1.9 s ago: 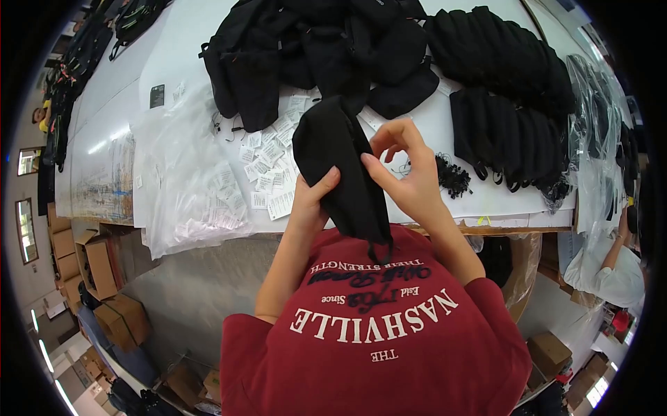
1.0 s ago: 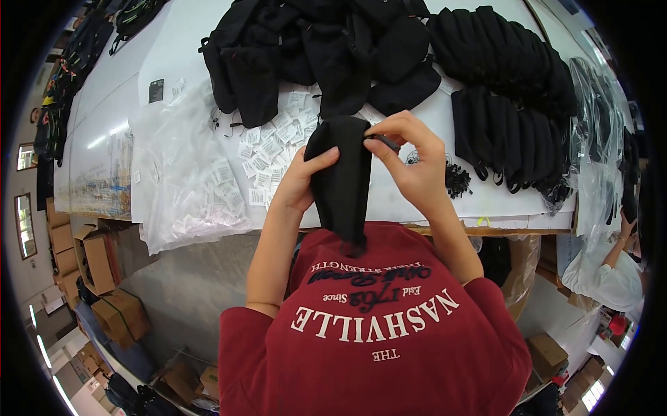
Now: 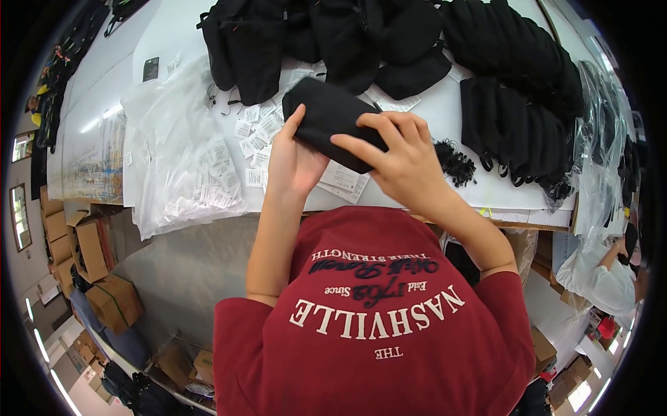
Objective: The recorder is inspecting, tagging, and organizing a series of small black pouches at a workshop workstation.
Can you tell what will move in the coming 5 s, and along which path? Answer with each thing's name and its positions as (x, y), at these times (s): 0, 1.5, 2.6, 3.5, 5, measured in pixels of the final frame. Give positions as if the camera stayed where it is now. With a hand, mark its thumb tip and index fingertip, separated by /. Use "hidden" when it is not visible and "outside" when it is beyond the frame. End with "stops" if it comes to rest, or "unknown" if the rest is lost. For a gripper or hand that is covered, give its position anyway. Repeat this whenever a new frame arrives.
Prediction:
black zip pouch: (336, 123) (554, 153) hidden hidden hidden
folded black-and-white hang tag: hidden hidden (335, 162) (347, 172) (504, 132)
black tag string: hidden hidden (409, 145) (376, 157) (525, 151)
left hand: (298, 106)/(322, 103) (348, 154)/(355, 156) (325, 163)/(304, 159) (359, 170)/(355, 165) (437, 158)/(437, 165)
right hand: (375, 157)/(348, 134) (540, 162)/(554, 149) (410, 146)/(416, 146) (382, 164)/(385, 161) (533, 148)/(529, 140)

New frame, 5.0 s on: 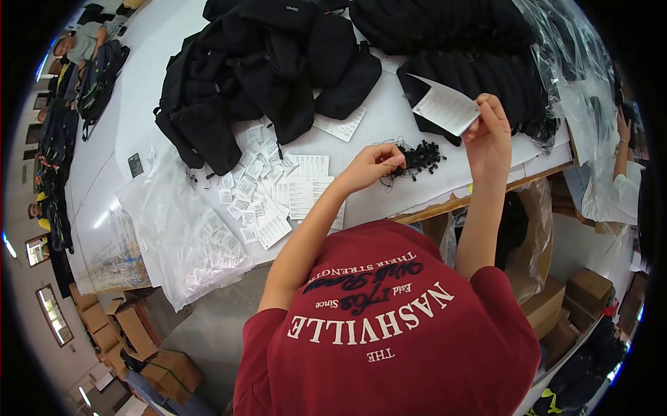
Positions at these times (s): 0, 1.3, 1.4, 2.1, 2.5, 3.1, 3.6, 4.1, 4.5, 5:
black zip pouch: hidden (300, 172) (300, 172) (292, 177) (284, 183) stops
black zip pouch: hidden (288, 129) (291, 129) (275, 134) stops
folded black-and-white hang tag: (444, 105) (388, 183) (389, 184) (340, 191) (330, 212) (324, 220) (319, 238) (330, 227) (331, 225) (329, 221)
black tag string: (474, 112) hidden hidden hidden hidden (307, 220) (307, 219) (314, 222) (316, 224) (325, 229)
left hand: (401, 157)/(405, 163) (260, 127)/(267, 109) (274, 130)/(280, 112) (329, 217)/(320, 214) (307, 224)/(305, 221) (298, 228)/(297, 223) (294, 225)/(294, 223) (309, 230)/(306, 230) (311, 233)/(307, 233) (324, 237)/(318, 235)
right hand: (481, 105)/(473, 100) (399, 163)/(399, 163) (398, 164)/(399, 164) (351, 203)/(349, 198) (329, 222)/(327, 213) (317, 194)/(314, 192) (314, 225)/(315, 221) (323, 223)/(323, 219) (326, 224)/(326, 220) (337, 224)/(335, 220)

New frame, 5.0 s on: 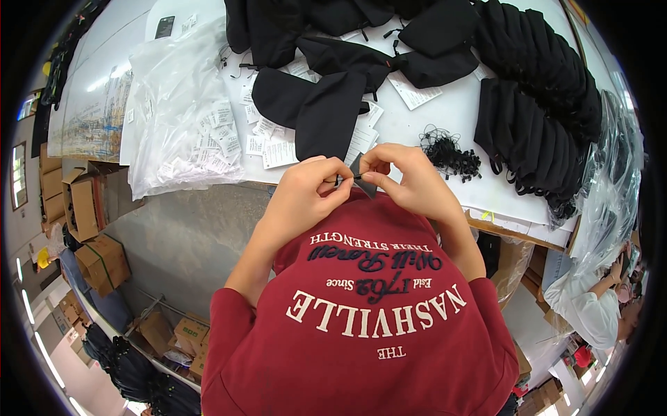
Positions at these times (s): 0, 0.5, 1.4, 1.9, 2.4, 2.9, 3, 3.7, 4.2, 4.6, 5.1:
black zip pouch: (329, 116) (329, 116) (379, 137) (370, 154) (360, 160) (342, 173) (347, 169) (366, 174) (374, 179) (359, 175) (349, 155)
folded black-and-white hang tag: (362, 172) (364, 167) hidden hidden (421, 154) (474, 147) (480, 130) (448, 121) hidden hidden hidden
small white label: hidden hidden hidden hidden hidden hidden hidden hidden hidden (246, 125) (337, 131)
left hand: (348, 185)/(342, 180) (352, 186)/(346, 181) (355, 149)/(364, 139) (350, 164)/(363, 155) (342, 167)/(339, 158) (327, 182)/(320, 172) (333, 183)/(326, 173) (355, 190)/(350, 179) (364, 188)/(368, 173) (268, 127)/(256, 126) (313, 129)/(308, 120)
right hand: (368, 179)/(368, 173) (371, 179)/(370, 173) (397, 146)/(406, 147) (394, 159)/(403, 156) (400, 207)/(397, 165) (477, 151)/(474, 144) (482, 140)/(483, 133) (448, 121)/(429, 115) (379, 166)/(389, 167) (382, 192)/(399, 185) (377, 180)/(394, 172)

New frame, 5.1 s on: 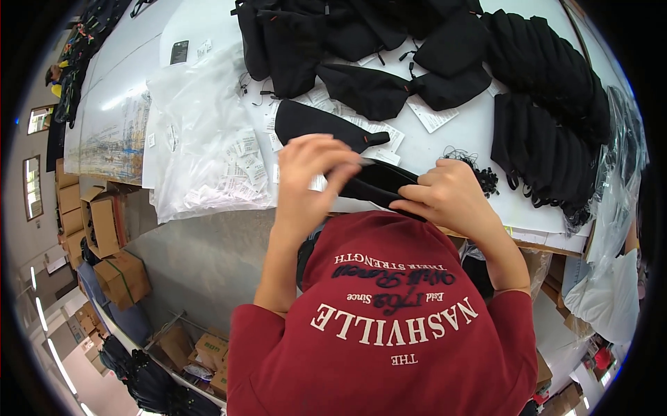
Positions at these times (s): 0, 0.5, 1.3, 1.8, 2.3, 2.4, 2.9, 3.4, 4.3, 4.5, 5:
black zip pouch: (375, 184) (349, 154) (389, 172) (363, 145) (381, 143) (382, 154) (403, 230) (587, 162) (584, 179) (579, 178) hidden
left hand: (340, 161)/(335, 152) (309, 152)/(311, 131) (388, 172)/(388, 151) (351, 129)/(362, 123) (347, 148)/(340, 119) (347, 158)/(316, 115) (356, 212)/(364, 202) (382, 176)/(386, 174) (557, 191)/(567, 179) (551, 183)/(561, 171) (472, 141)/(462, 121)
right hand: (401, 207)/(417, 198) (384, 186)/(398, 178) (427, 128)/(427, 106) (396, 195)/(398, 187) (411, 177)/(401, 140) (419, 181)/(413, 143) (442, 235)/(422, 214) (578, 184)/(594, 183) (582, 196)/(594, 197) (569, 180)/(578, 179) (574, 177)/(578, 187)

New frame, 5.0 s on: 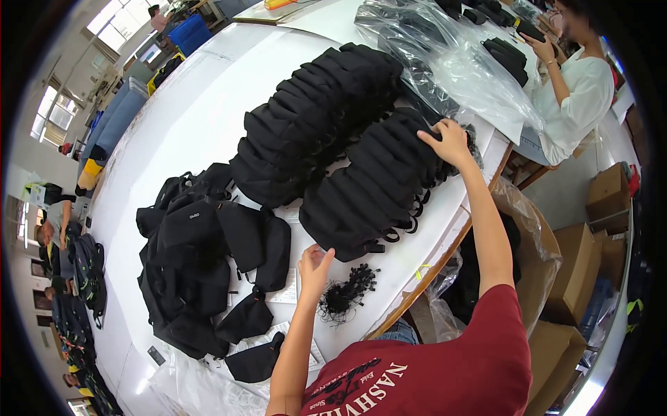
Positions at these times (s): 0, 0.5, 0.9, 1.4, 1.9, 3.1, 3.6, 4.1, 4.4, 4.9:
row of black pouches: (373, 182) (363, 193) (274, 132) (264, 116) (267, 195) stops
folded black-and-white hang tag: hidden hidden hidden hidden hidden (298, 348) (294, 350) (289, 361) (281, 365) (287, 374)
black tag string: hidden hidden hidden hidden hidden (286, 288) (275, 302) (272, 317) (279, 344) (283, 356)
left hand: (332, 253)/(316, 246) (363, 219)/(330, 211) (284, 168)/(252, 156) (249, 152)/(243, 169) (294, 286)/(286, 274) (293, 353)/(271, 351) (288, 356)/(278, 359) (285, 360)/(273, 355) (292, 362)/(275, 354) (290, 366)/(280, 363)
right hand: (419, 138)/(436, 129) (400, 177)/(415, 155) (341, 96)/(361, 67) (290, 73)/(320, 51) (330, 78)/(345, 63) (297, 298)/(300, 299) (280, 301)/(286, 305) (278, 324)/(280, 325) (286, 348)/(289, 349) (289, 358)/(289, 354)

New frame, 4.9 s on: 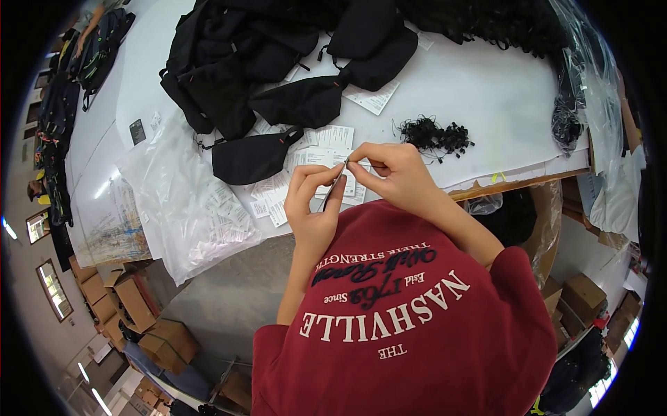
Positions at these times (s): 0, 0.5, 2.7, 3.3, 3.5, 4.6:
black zip pouch: (250, 158) (250, 158) (339, 170) (321, 193) (313, 192) (301, 184)
folded black-and-white hang tag: (332, 189) (342, 201) (421, 122) (365, 189) (355, 193) (338, 204)
black tag string: (346, 162) (347, 178) (432, 121) hidden hidden (342, 219)
left hand: (342, 180)/(337, 168) (340, 181)/(345, 179) (407, 197)/(403, 185) (344, 233)/(338, 233) (333, 234)/(327, 231) (327, 225)/(325, 221)
right hand: (353, 168)/(355, 163) (356, 182)/(359, 175) (434, 129)/(437, 130) (369, 227)/(365, 221) (352, 233)/(347, 227) (355, 216)/(351, 202)

